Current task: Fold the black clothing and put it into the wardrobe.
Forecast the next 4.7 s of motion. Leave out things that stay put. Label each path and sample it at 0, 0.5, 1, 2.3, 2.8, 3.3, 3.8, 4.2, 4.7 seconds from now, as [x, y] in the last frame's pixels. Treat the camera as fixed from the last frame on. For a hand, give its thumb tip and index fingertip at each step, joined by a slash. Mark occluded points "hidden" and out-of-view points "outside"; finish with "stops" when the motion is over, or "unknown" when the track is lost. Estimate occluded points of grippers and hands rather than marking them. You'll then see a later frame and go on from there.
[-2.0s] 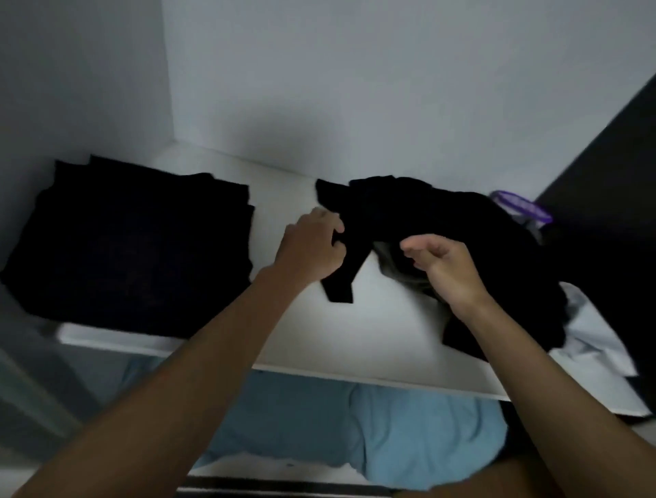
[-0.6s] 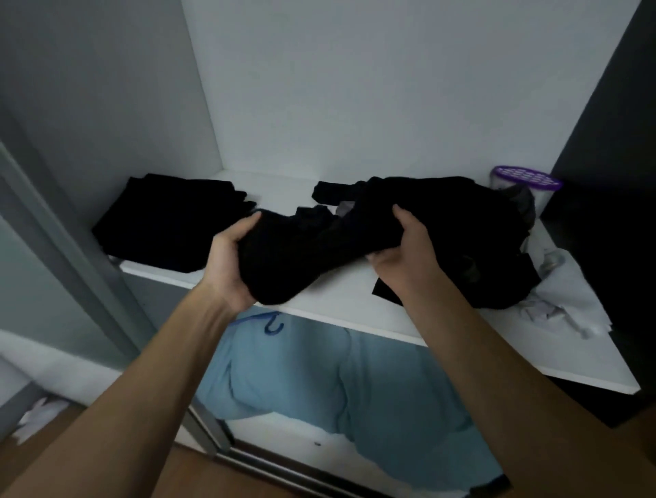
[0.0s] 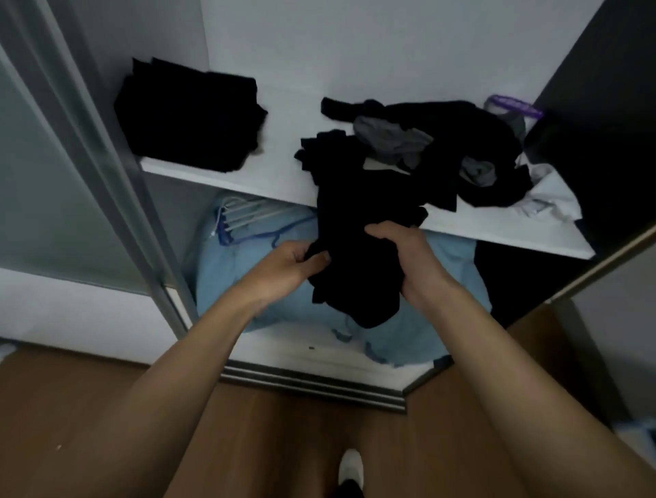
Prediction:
black long-sleeved shirt: [357, 236] [352, 409] [372, 388] [364, 354] [398, 376] [365, 415] [330, 398] [357, 394] [386, 405]
left hand: [327, 253]/[325, 271] [304, 333]/[319, 342] [292, 330]/[302, 323] [290, 317]/[299, 310] [357, 371]/[350, 382] [383, 358]/[383, 366] [332, 305]/[336, 314] [336, 420]/[342, 383] [358, 334]/[374, 339]
right hand: [362, 227]/[355, 228] [417, 376]/[403, 345] [461, 347]/[455, 346] [426, 302]/[415, 303] [448, 273]/[436, 283] [429, 319]/[390, 316] [369, 367]/[355, 360] [397, 321]/[378, 313] [444, 336]/[421, 338]

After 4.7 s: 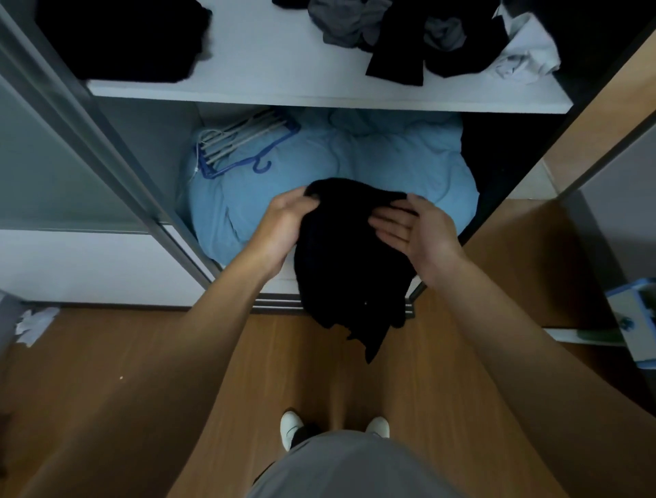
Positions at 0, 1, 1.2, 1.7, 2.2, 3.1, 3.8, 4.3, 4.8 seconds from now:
black long-sleeved shirt: [351, 262] [335, 260] [338, 250] [346, 259] [331, 275] [346, 243] [346, 280] [347, 288] [343, 278]
left hand: [317, 205]/[330, 204] [286, 199]/[268, 218] [283, 195]/[269, 210] [275, 200]/[280, 201] [266, 220]/[252, 225] [253, 146]/[257, 177] [324, 193]/[335, 214] [349, 206]/[360, 217] [346, 232]/[357, 223]
right hand: [402, 197]/[383, 205] [395, 198]/[409, 218] [400, 197]/[413, 213] [413, 215]/[417, 228] [397, 224]/[413, 230] [407, 180]/[426, 192] [369, 206]/[371, 220] [358, 208]/[353, 220] [370, 227]/[354, 217]

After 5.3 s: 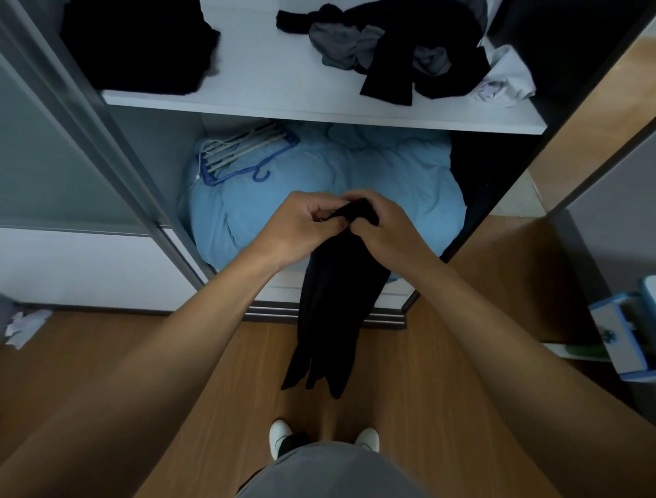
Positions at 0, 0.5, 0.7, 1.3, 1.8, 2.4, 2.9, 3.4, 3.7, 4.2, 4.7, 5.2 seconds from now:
black long-sleeved shirt: [336, 293] [335, 297] [332, 288] [332, 290] [339, 299] [314, 292] [311, 282] [331, 306] [339, 316] [339, 305] [351, 280] [334, 305]
left hand: [343, 223]/[360, 210] [304, 256]/[310, 253] [301, 253]/[305, 248] [318, 250]/[319, 253] [296, 300]/[293, 303] [238, 278]/[253, 270] [244, 257]/[255, 259] [261, 263]/[286, 262] [287, 253]/[302, 254] [311, 272]/[323, 278] [335, 259]/[338, 273] [312, 223]/[313, 236]
right hand: [354, 224]/[339, 198] [334, 217]/[339, 225] [338, 216]/[342, 225] [321, 209]/[326, 204] [330, 229]/[321, 226] [364, 246]/[352, 246] [307, 230]/[335, 247] [349, 283]/[339, 288] [355, 295]/[353, 295] [347, 274]/[312, 264] [361, 190]/[342, 192] [370, 256]/[352, 261]

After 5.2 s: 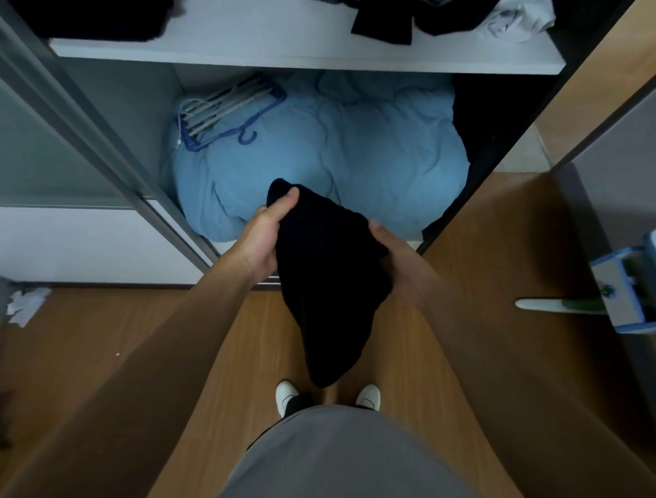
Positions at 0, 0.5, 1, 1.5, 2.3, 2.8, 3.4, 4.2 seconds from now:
black long-sleeved shirt: [328, 275] [324, 240] [333, 281] [309, 271] [311, 276] [339, 271] [327, 272] [344, 247]
left hand: [300, 188]/[303, 202] [296, 182]/[320, 206] [295, 221]/[317, 226] [283, 199]/[310, 218] [294, 232]/[308, 239] [293, 225]/[280, 213] [288, 248]/[297, 214] [279, 216]/[293, 203]
right hand: [365, 221]/[346, 228] [347, 250]/[347, 225] [343, 221]/[342, 222] [341, 244]/[339, 239] [350, 230]/[347, 231] [394, 215]/[400, 205] [366, 247]/[388, 251] [386, 186]/[380, 184]

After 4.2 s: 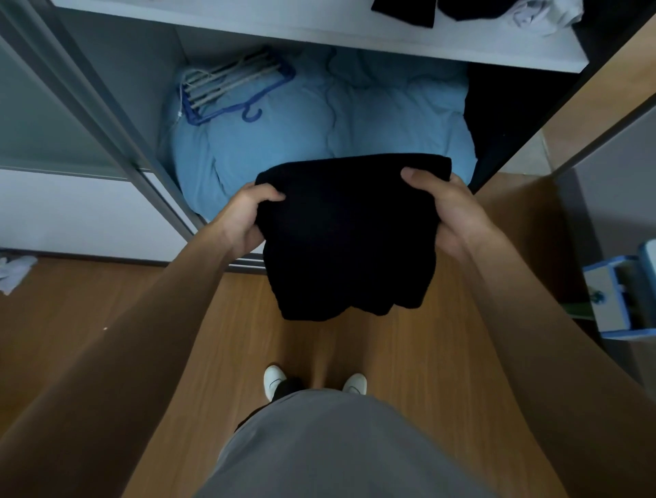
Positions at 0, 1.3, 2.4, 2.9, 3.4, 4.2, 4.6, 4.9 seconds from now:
black long-sleeved shirt: [351, 234] [318, 252] [121, 20] outside outside outside outside outside
left hand: [286, 198]/[300, 185] [273, 257]/[274, 239] outside outside outside outside outside outside
right hand: [400, 174]/[393, 172] [345, 190]/[333, 202] outside/[184, 2] outside outside outside outside outside

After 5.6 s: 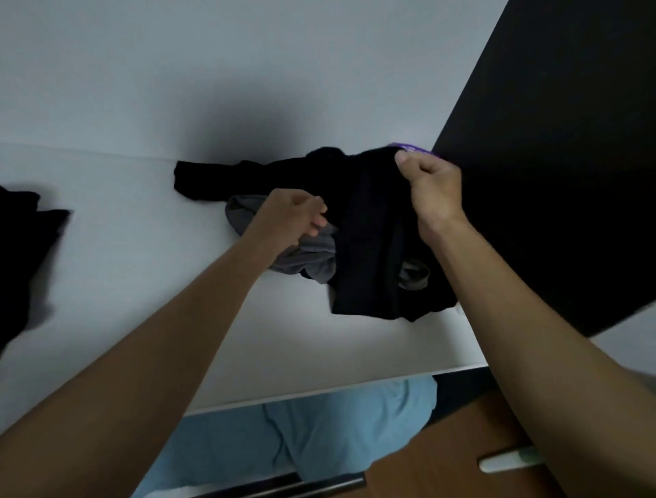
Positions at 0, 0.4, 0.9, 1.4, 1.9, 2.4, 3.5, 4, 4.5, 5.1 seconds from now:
black garment with small white logo: [371, 226] [398, 261] [405, 320] [331, 429] outside outside outside outside outside outside
left hand: [323, 201]/[327, 215] [360, 254]/[376, 231] [368, 349]/[384, 331] outside outside outside outside outside outside outside
right hand: [395, 157]/[390, 169] [394, 328]/[385, 344] [446, 382]/[417, 354] [393, 463]/[354, 447] outside outside outside outside outside outside

